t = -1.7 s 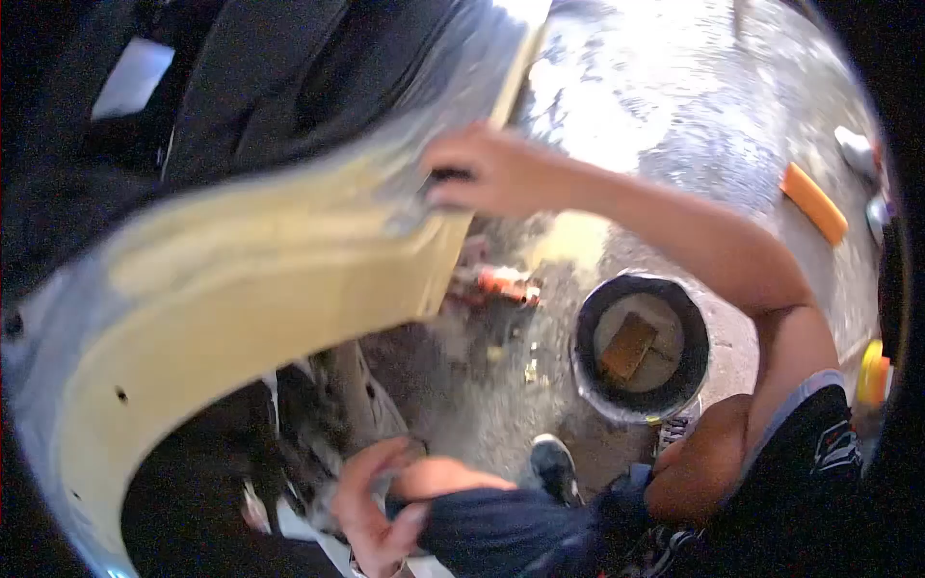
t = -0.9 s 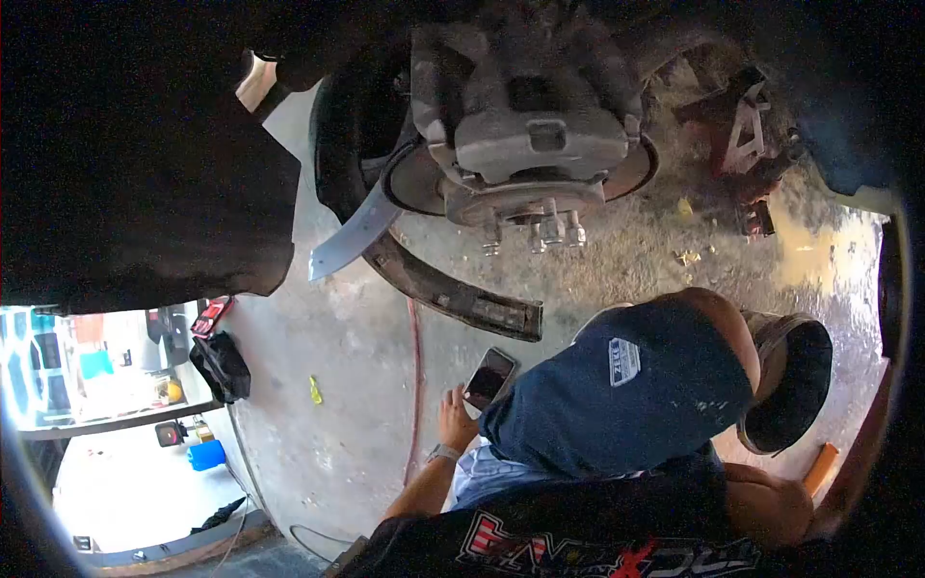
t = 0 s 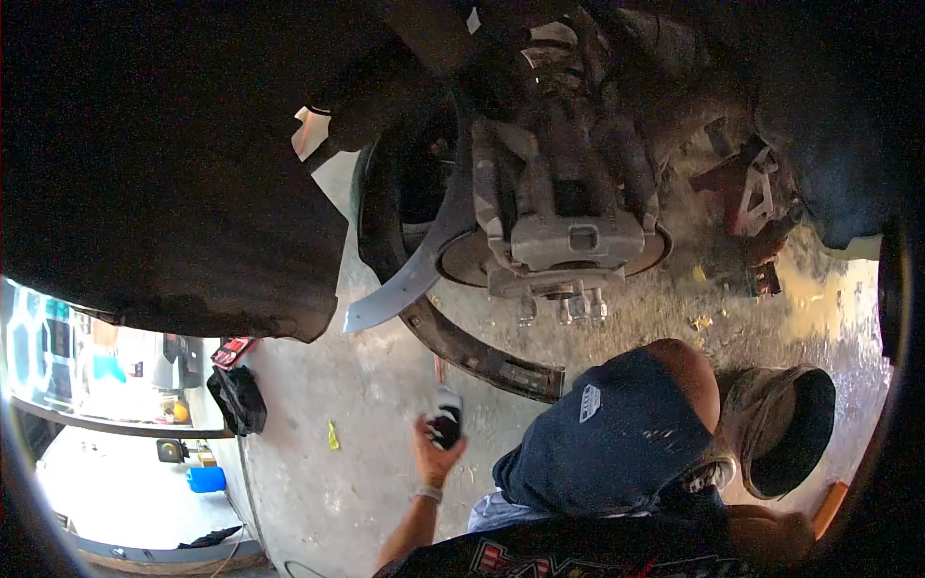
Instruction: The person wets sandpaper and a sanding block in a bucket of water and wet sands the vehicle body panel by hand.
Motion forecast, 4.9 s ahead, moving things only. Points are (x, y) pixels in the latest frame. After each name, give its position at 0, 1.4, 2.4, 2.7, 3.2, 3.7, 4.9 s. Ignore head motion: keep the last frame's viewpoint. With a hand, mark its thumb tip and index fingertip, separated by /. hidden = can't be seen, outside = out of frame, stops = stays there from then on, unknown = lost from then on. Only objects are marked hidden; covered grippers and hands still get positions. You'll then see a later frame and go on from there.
dark folded sandpaper: hidden (812, 414) (790, 427) (785, 430) (841, 381) hidden hidden
left hand: (463, 438)/(424, 416) (641, 424)/(641, 365) (737, 372)/(713, 374) (777, 395)/(743, 396) (753, 368)/(722, 379) (774, 379)/(769, 371) unknown

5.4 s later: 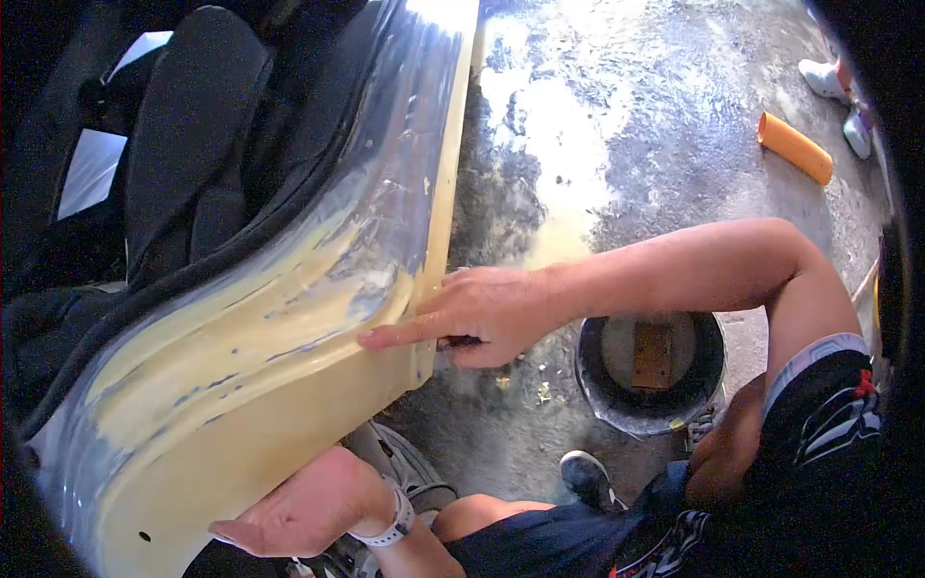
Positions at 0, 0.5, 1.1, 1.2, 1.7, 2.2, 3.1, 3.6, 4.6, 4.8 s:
dark folded sandpaper: (460, 341) (472, 291) (484, 242) (512, 264) (461, 289) (388, 324) (414, 289) (421, 265) (409, 289) (407, 295)
left hand: (234, 529)/(192, 482) (243, 529)/(195, 488) (247, 532)/(199, 489) (234, 537)/(192, 482) (231, 520)/(197, 481) (239, 519)/(201, 474) (248, 536)/(201, 469) (248, 535)/(204, 471) (246, 533)/(217, 468) (254, 537)/(222, 473)
right hand: (456, 350)/(363, 333) (482, 274)/(411, 278) (480, 254)/(474, 240) (493, 248)/(492, 241) (422, 265)/(401, 243) (392, 375)/(367, 360) (424, 353)/(406, 319) (431, 326)/(410, 303) (418, 344)/(395, 325) (413, 356)/(392, 327)

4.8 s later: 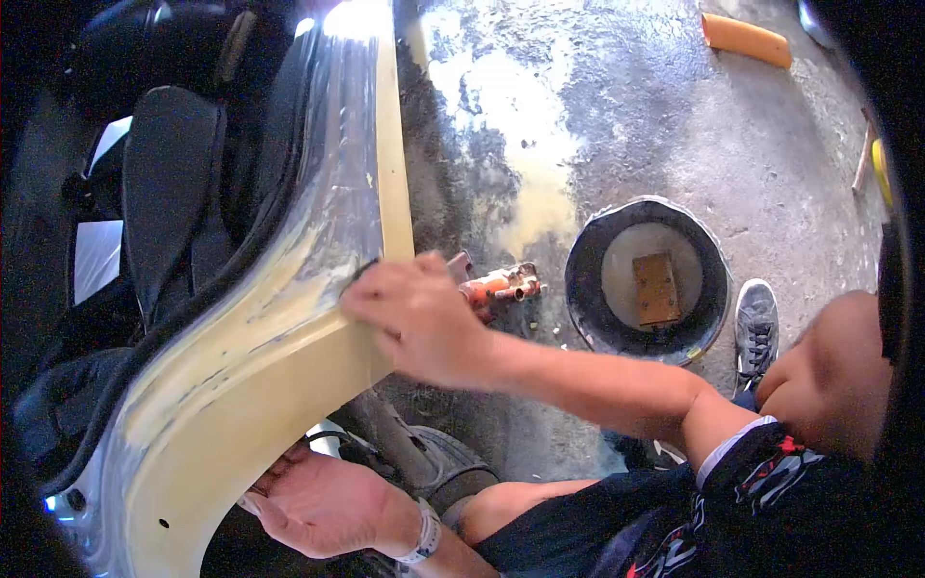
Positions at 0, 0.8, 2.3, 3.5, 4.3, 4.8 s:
dark folded sandpaper: (361, 276) (377, 218) (266, 327) (414, 270) (388, 322) (640, 286)
left hand: (247, 508)/(221, 455) (249, 504)/(215, 457) (251, 505)/(222, 451) (272, 528)/(249, 505) (472, 399)/(443, 384) (507, 437)/(498, 404)
right hand: (382, 331)/(354, 307) (390, 258)/(370, 234) (304, 388)/(252, 360) (434, 263)/(406, 237) (352, 325)/(331, 293) (646, 301)/(637, 297)

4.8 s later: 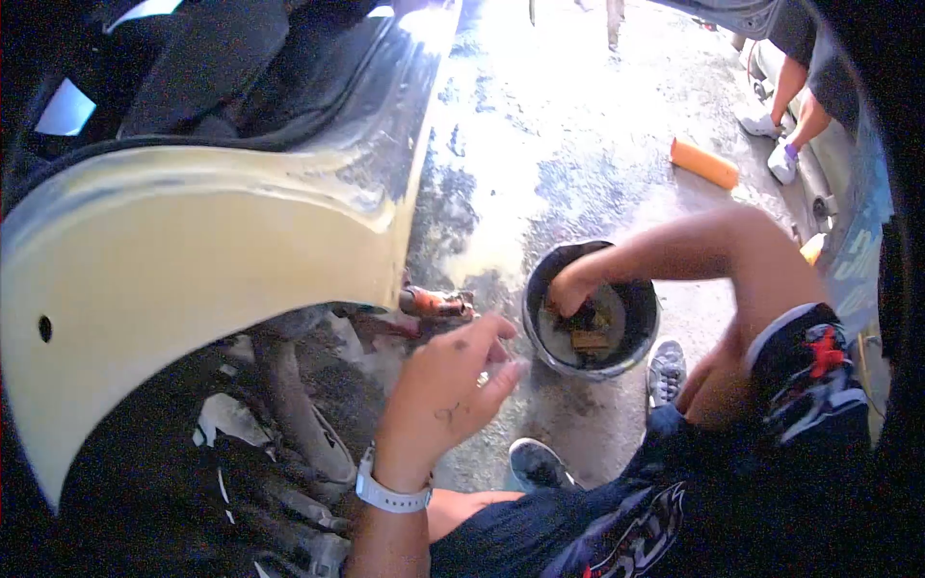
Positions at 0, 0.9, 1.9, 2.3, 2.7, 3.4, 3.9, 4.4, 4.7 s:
dark folded sandpaper: (581, 314) (580, 323) (562, 340) (537, 320) (485, 281) (296, 149) (259, 133) (400, 115) (279, 126)
left hand: (519, 366)/(506, 339) (536, 385)/(518, 333) (549, 376)/(529, 327) (530, 371)/(515, 318) (518, 380)/(496, 310) unknown
right hand: (587, 324)/(574, 326) (585, 337)/(582, 325) (567, 352)/(558, 340) (572, 349)/(564, 341) (520, 259)/(507, 256) (332, 184)/(275, 159) (303, 152)/(254, 142) (395, 92)/(395, 85) (253, 125)/(269, 94)

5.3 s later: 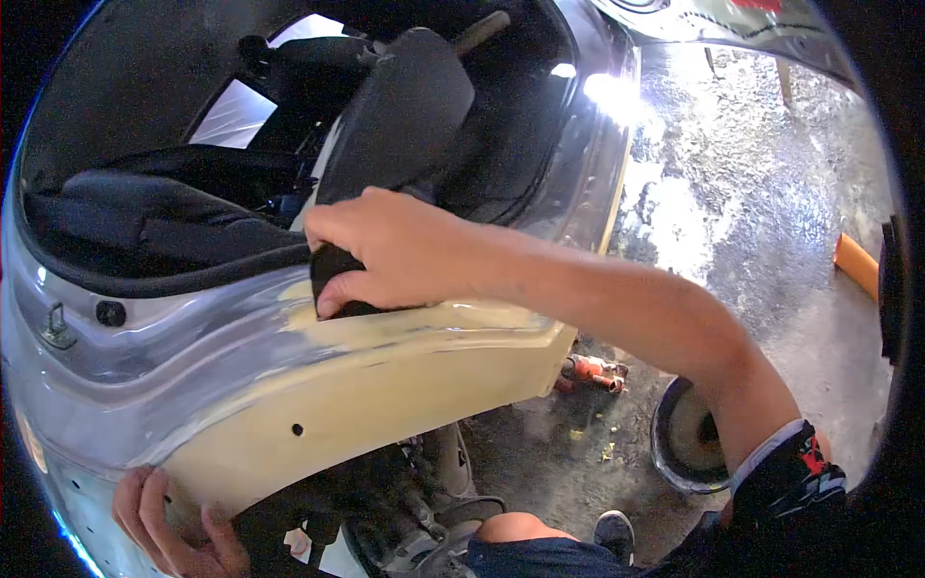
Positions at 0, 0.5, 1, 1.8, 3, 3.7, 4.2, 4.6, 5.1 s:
dark folded sandpaper: (341, 282) (399, 275) (421, 276) (382, 282) (562, 248) hidden hidden hidden (323, 291)
left hand: (185, 497)/(147, 472) (311, 454)/(286, 430) (350, 429)/(321, 398) (357, 431)/(327, 401) (345, 429)/(317, 398) (356, 423)/(324, 395) (365, 427)/(346, 400) (358, 431)/(348, 404) (370, 428)/(343, 401)
right hand: (325, 309)/(331, 253) (379, 309)/(392, 256) (399, 304)/(410, 261) (362, 312)/(374, 266) (550, 260)/(557, 235) (696, 433)/(690, 434) (699, 428)/(692, 421) (682, 422)/(675, 405) (318, 337)/(300, 288)

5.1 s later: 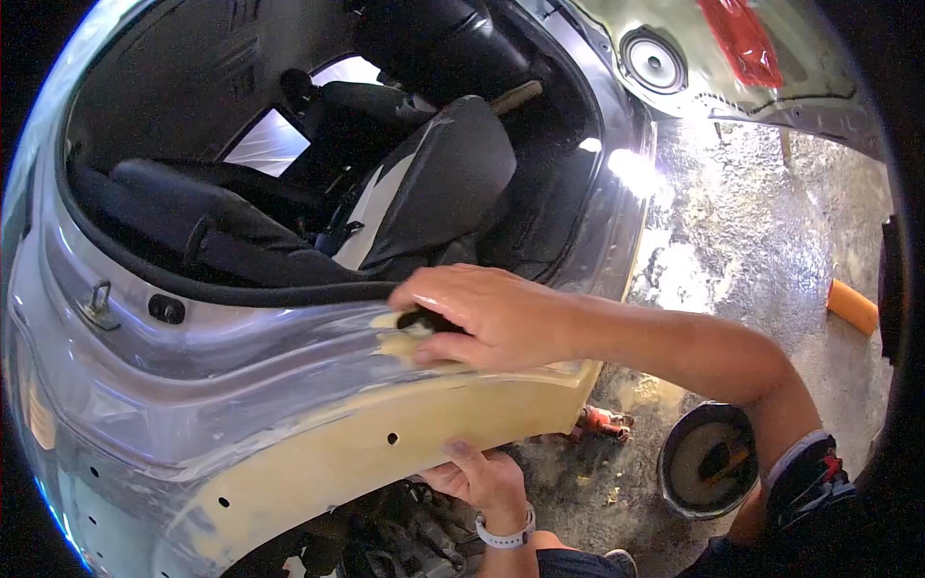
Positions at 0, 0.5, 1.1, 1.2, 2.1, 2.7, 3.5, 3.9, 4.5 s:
dark folded sandpaper: (425, 322) (416, 332) (380, 348) (362, 352) (422, 341) (386, 347) (391, 345) (356, 356) (460, 344)
left hand: (446, 442)/(412, 422) (448, 442)/(417, 419) (442, 440)/(421, 418) (443, 440)/(423, 419) (438, 443)/(414, 419) (443, 444)/(419, 418) (440, 446)/(409, 424) (434, 447)/(403, 419) (424, 449)/(403, 422)
right hand: (418, 359)/(401, 317) (401, 343)/(398, 322) (363, 346)/(379, 323) (346, 354)/(361, 330) (399, 345)/(406, 323) (377, 348)/(383, 325) (377, 348)/(387, 326) (352, 351)/(350, 332) (445, 345)/(437, 327)

